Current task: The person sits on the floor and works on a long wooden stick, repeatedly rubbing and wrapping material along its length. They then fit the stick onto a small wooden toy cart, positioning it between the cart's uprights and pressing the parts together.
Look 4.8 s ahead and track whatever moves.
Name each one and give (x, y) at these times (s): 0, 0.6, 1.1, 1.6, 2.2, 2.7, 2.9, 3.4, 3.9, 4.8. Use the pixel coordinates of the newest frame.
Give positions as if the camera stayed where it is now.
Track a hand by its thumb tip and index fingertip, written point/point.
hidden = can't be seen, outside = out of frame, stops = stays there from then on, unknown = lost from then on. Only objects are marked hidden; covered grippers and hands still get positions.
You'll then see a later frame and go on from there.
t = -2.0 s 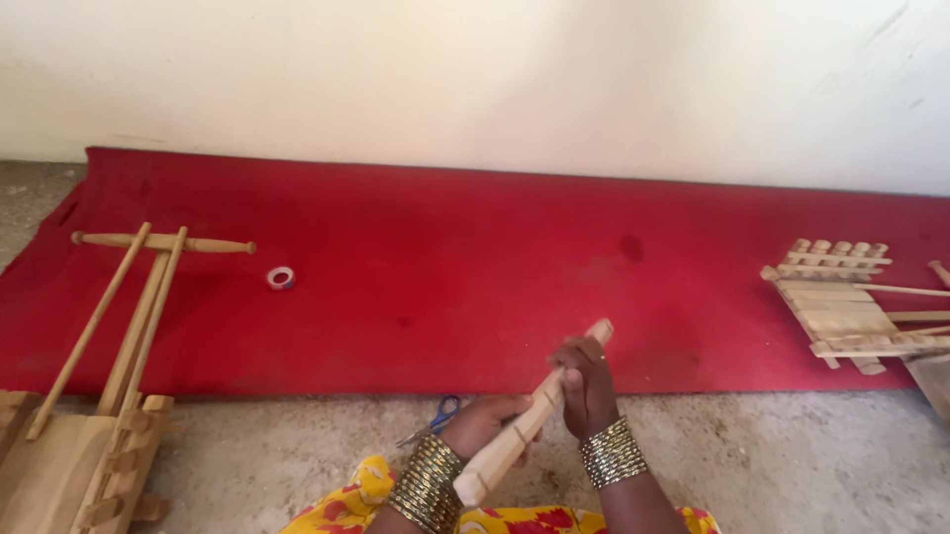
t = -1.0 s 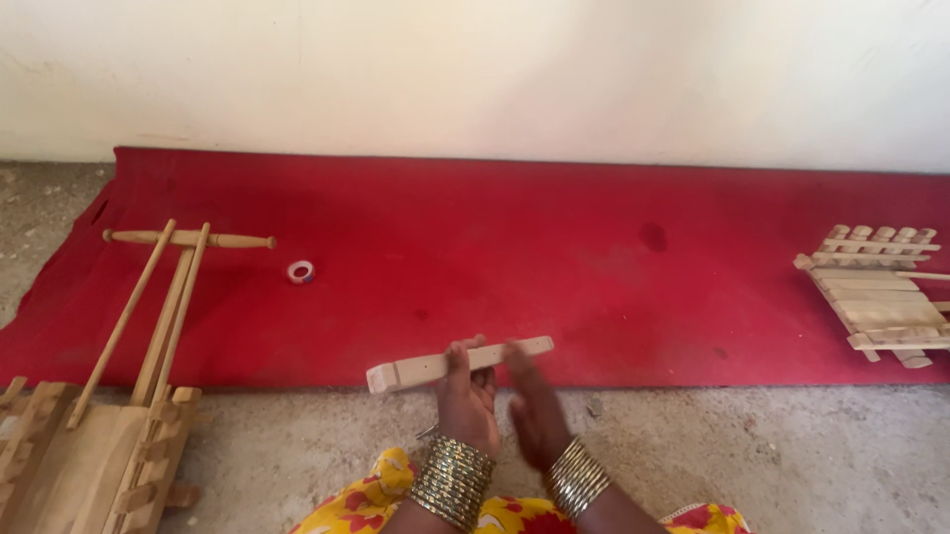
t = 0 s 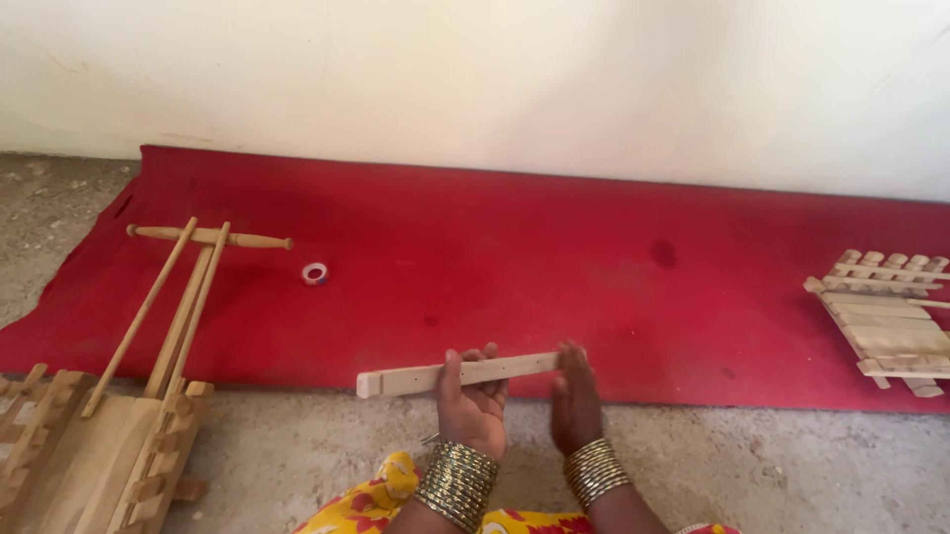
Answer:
long wooden stick: (465, 372) (471, 372) (471, 378) (458, 376) (469, 370) (474, 361) (473, 367) (468, 368) (476, 366) (486, 365)
left hand: (448, 353)/(469, 359) (449, 353)/(472, 359) (450, 352)/(465, 356) (447, 351)/(460, 356) (471, 347)/(486, 353) (479, 346)/(488, 355) (488, 365)/(484, 351) (473, 342)/(482, 358) (479, 342)/(484, 359) (501, 354)/(501, 358)
right hand: (538, 388)/(547, 351) (544, 380)/(548, 347) (525, 395)/(515, 359) (515, 405)/(504, 364) (521, 406)/(507, 361) (527, 384)/(529, 351) (520, 397)/(519, 356) (521, 390)/(519, 359) (528, 382)/(534, 362) (526, 390)/(533, 351)

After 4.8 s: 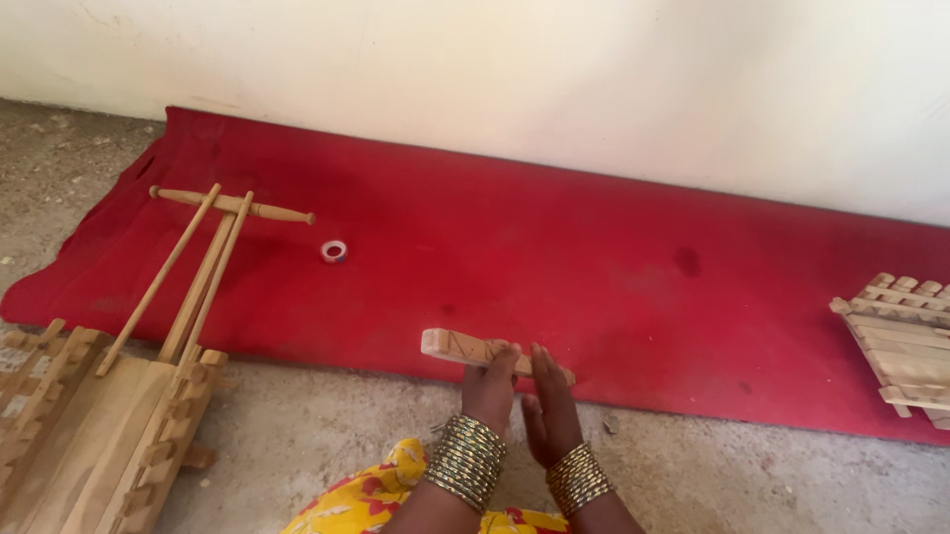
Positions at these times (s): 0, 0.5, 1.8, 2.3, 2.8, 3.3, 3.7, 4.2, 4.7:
long wooden stick: (497, 357) (491, 352) (504, 359) (506, 360) (496, 361) (492, 361) (493, 359) (475, 336) (447, 326)
left hand: (513, 348)/(512, 352) (513, 345)/(503, 338) (523, 355)/(520, 351) (517, 340)/(519, 362) (512, 362)/(502, 345) (502, 354)/(497, 346) (516, 352)/(516, 354) (470, 324)/(471, 315) (457, 331)/(488, 337)
right hand: (536, 386)/(545, 348) (539, 384)/(536, 347) (547, 380)/(550, 348) (552, 375)/(562, 353) (546, 374)/(552, 353) (536, 375)/(534, 350) (540, 375)/(539, 345) (542, 397)/(557, 385) (557, 412)/(571, 380)

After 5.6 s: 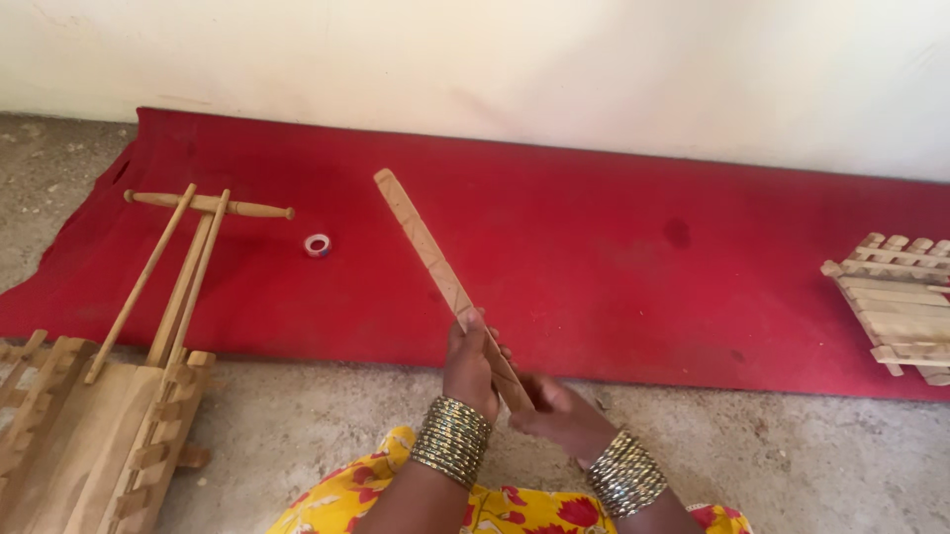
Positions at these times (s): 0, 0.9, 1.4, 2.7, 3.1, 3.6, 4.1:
long wooden stick: (456, 300) (526, 331) (517, 331) (494, 329) (525, 345) (521, 354) (444, 319)
left hand: (469, 315)/(484, 314) (518, 338)/(539, 326) (510, 334)/(538, 337) (464, 308)/(523, 334) (497, 321)/(549, 340) (492, 327)/(533, 345) (409, 297)/(470, 300)
right hand: (499, 416)/(494, 384) (529, 396)/(533, 340) (519, 398)/(526, 337) (524, 403)/(517, 356) (536, 390)/(525, 347) (540, 404)/(514, 354) (552, 426)/(492, 379)

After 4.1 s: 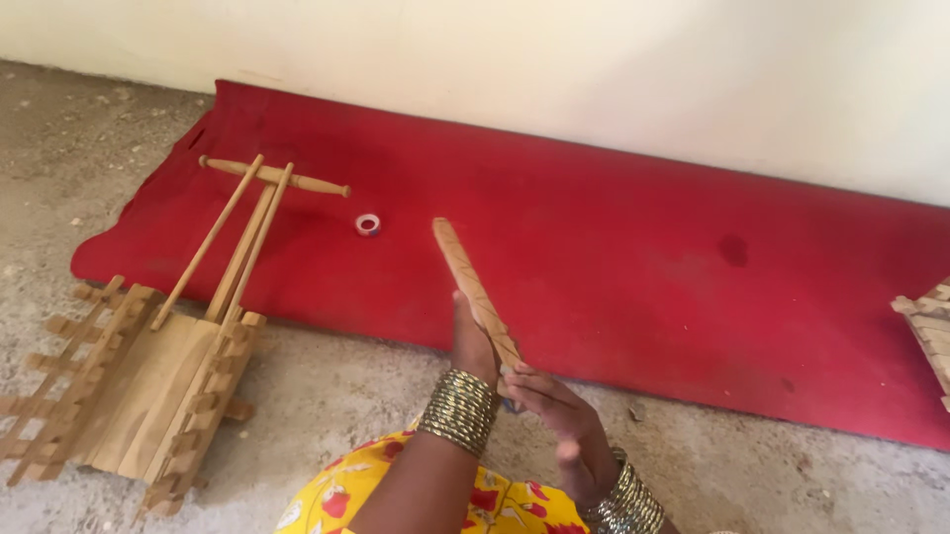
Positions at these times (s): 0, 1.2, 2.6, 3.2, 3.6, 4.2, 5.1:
long wooden stick: (482, 310) (550, 343) (506, 311) (547, 328) (555, 333) (483, 298) (479, 295)
left hand: (450, 285)/(508, 295) (509, 318)/(556, 345) (490, 298)/(523, 305) (528, 319)/(560, 333) (536, 325)/(570, 336) (464, 294)/(499, 305) (493, 293)/(502, 298)
right hand: (583, 429)/(525, 375) (584, 406)/(541, 356) (585, 416)/(541, 363) (591, 397)/(555, 349) (591, 389)/(558, 346) (575, 417)/(527, 375) (539, 434)/(516, 389)

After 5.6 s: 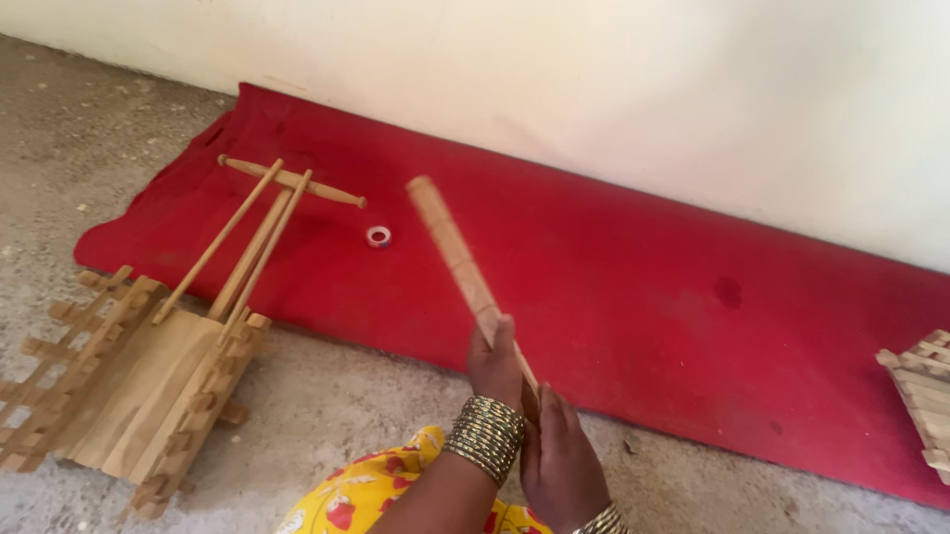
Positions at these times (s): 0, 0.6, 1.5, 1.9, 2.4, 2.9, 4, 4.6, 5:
long wooden stick: (484, 309) (569, 359) (591, 396) (565, 397) (556, 384) (564, 375) (551, 359) stops
left hand: (504, 319)/(513, 321) (553, 354)/(581, 389) (578, 371)/(598, 389) (557, 372)/(573, 389) (535, 366)/(573, 387) (555, 384)/(559, 344) (501, 330)/(518, 337) (485, 327)/(504, 335) (481, 327)/(495, 336)
right hand: (529, 430)/(549, 387) (559, 406)/(582, 355) (595, 420)/(596, 353) (587, 424)/(562, 366) (586, 385)/(583, 354) (602, 377)/(600, 358) (588, 382)/(587, 369) (581, 385)/(577, 371) (589, 391)/(584, 378)

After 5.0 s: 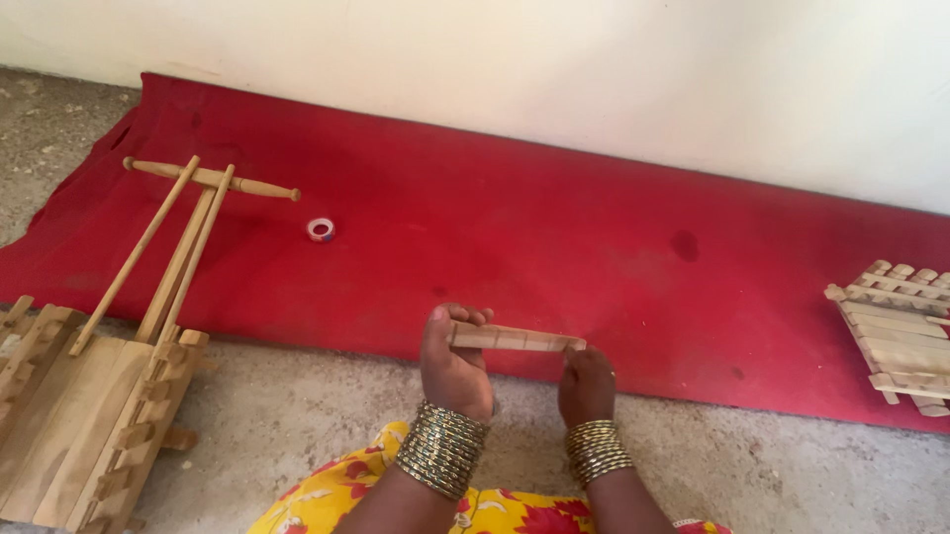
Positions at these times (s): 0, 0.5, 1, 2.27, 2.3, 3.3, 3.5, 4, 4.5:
left hand: (439, 312)/(455, 319) (424, 312)/(439, 313) (436, 328)/(444, 320) (433, 321)/(441, 305) (432, 324)/(439, 307) (416, 308)/(434, 313) (421, 298)/(437, 301) (406, 303)/(421, 312) (416, 307)/(430, 317)
right hand: (559, 360)/(553, 347) (557, 358)/(545, 347) (541, 360)/(538, 341) (551, 356)/(546, 341) (548, 357)/(543, 341) (547, 374)/(547, 344) (547, 379)/(557, 346) (539, 378)/(541, 341) (535, 384)/(542, 344)

